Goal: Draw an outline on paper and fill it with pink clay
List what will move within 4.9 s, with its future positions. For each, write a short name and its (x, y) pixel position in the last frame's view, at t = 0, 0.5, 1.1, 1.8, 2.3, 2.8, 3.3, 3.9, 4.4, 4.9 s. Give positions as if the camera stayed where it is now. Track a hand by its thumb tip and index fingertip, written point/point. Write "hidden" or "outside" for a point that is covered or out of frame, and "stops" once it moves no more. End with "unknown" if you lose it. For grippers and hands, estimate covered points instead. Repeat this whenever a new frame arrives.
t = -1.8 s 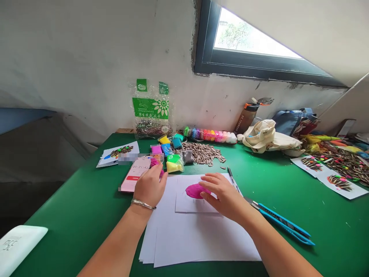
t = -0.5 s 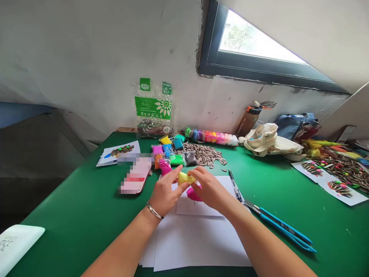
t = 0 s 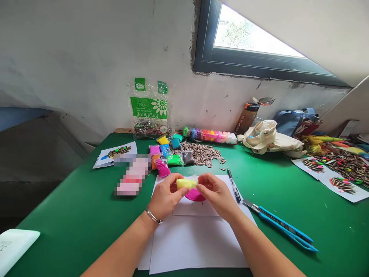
bag of pale yellow clay: (186, 184) (186, 188) (182, 188) (184, 193) (185, 199) (184, 196) (182, 192) (185, 195) (184, 196) (185, 199)
left hand: (189, 188)/(185, 180) (192, 193)/(188, 180) (191, 188)/(190, 187) (195, 195)/(191, 195) (197, 199)/(192, 198) (195, 193)/(190, 191) (194, 189)/(189, 188) (198, 197)/(193, 193) (196, 196)/(188, 193) (197, 199)/(192, 194)
right hand: (199, 186)/(199, 184) (197, 188)/(197, 190) (198, 189)/(191, 189) (196, 196)/(189, 193) (200, 205)/(197, 207) (198, 200)/(196, 208) (196, 196)/(194, 195) (199, 196)/(198, 200) (198, 198)/(191, 194) (197, 198)/(193, 205)

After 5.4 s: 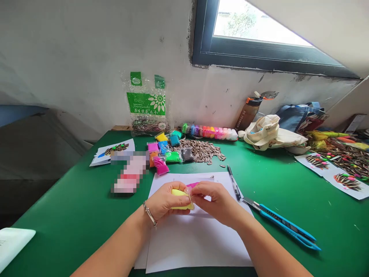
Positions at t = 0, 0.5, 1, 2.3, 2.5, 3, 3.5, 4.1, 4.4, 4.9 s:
bag of pale yellow clay: (182, 199) (181, 198) (179, 191) (183, 195) (182, 195) (184, 199) (183, 198) (183, 198) (182, 197) (177, 191)
left hand: (194, 201)/(190, 194) (193, 199)/(187, 192) (190, 188)/(183, 185) (193, 188)/(189, 188) (192, 188)/(189, 187) (197, 197)/(192, 193) (194, 193)/(191, 190) (197, 198)/(191, 192) (196, 194)/(188, 191) (189, 185)/(181, 183)
right hand: (194, 197)/(192, 206) (196, 198)/(191, 204) (203, 183)/(200, 178) (193, 190)/(193, 193) (194, 188)/(194, 191) (186, 196)/(195, 193) (193, 195)/(195, 192) (190, 193)/(195, 197) (195, 192)/(193, 193) (194, 189)/(194, 192)

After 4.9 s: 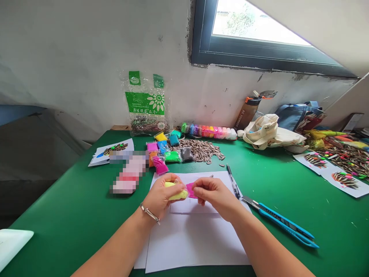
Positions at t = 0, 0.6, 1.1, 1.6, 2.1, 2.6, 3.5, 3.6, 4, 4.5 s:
bag of pale yellow clay: (176, 191) (166, 170) (170, 176) stops
small piece of yellow clay: (193, 189) (200, 177) (203, 175) (191, 185) (190, 186) (189, 190) (189, 189) (190, 190) (191, 191) (191, 188)
left hand: (188, 184)/(180, 183) (174, 172)/(165, 158) (174, 179)/(175, 165) (193, 190)/(193, 177) (194, 189)/(194, 186) (194, 190)/(192, 194) (195, 190)/(191, 196) stops
right hand: (193, 188)/(194, 191) (202, 175)/(199, 172) (202, 175)/(201, 171) (192, 185)/(190, 180) (192, 189)/(188, 186) (191, 187)/(190, 197) (192, 186)/(193, 195) (193, 184)/(194, 196) (191, 189)/(194, 195) (189, 188)/(193, 195)

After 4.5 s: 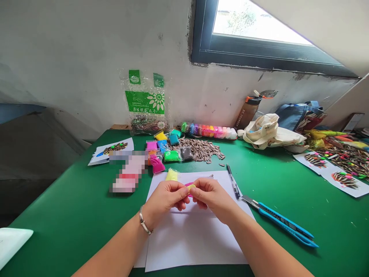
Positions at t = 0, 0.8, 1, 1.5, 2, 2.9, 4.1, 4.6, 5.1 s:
small piece of yellow clay: (191, 188) (191, 192) (190, 190) (187, 192) (181, 193) stops
left hand: (193, 187)/(190, 197) (193, 188)/(189, 200) (186, 180)/(186, 191) (188, 193)/(183, 199) (184, 196)/(178, 202) (182, 197)/(180, 202) (176, 194)/(176, 202) (174, 188)/(173, 198) (176, 194)/(173, 200)
right hand: (189, 188)/(193, 195) (192, 188)/(194, 196) (192, 187)/(192, 195) (190, 186)/(189, 194) (185, 188)/(186, 194) (179, 187)/(185, 196) (188, 191)/(180, 194) (187, 188)/(182, 191) (187, 193)/(183, 197)

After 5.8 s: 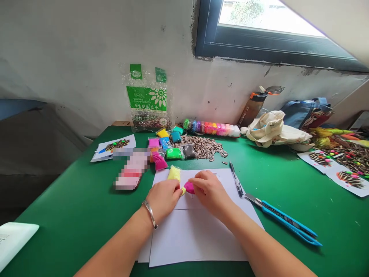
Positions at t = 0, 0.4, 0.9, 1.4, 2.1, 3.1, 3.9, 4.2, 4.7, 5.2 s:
left hand: (180, 189)/(177, 195) (179, 188)/(177, 194) (177, 185)/(176, 194) (177, 186)/(179, 194) (180, 192)/(183, 197) (179, 191)/(185, 194) (178, 190)/(184, 192) (178, 190)/(183, 192) (181, 193)/(179, 198) (181, 189)/(179, 196)
right hand: (194, 185)/(188, 190) (192, 191)/(184, 195) (193, 190)/(183, 190) (193, 191)/(183, 190) (197, 192)/(186, 194) (193, 197)/(184, 197) (210, 179)/(198, 179) (214, 180)/(209, 188) (196, 189)/(188, 190) (192, 193)/(186, 195)

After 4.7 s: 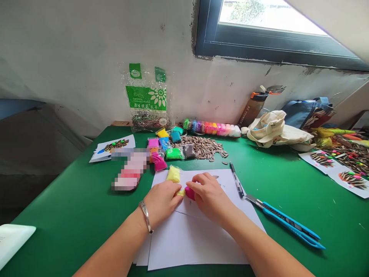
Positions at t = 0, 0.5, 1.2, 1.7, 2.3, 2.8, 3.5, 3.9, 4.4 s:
left hand: (180, 194)/(179, 199) (181, 190)/(178, 197) (182, 189)/(181, 191) (183, 189)/(181, 190) (177, 188)/(183, 192) (178, 193)/(181, 203) stops
right hand: (195, 190)/(188, 191) (192, 194)/(186, 196) (193, 193)/(187, 196) (194, 193)/(188, 196) (196, 195)/(188, 197) (192, 198)/(183, 196) stops

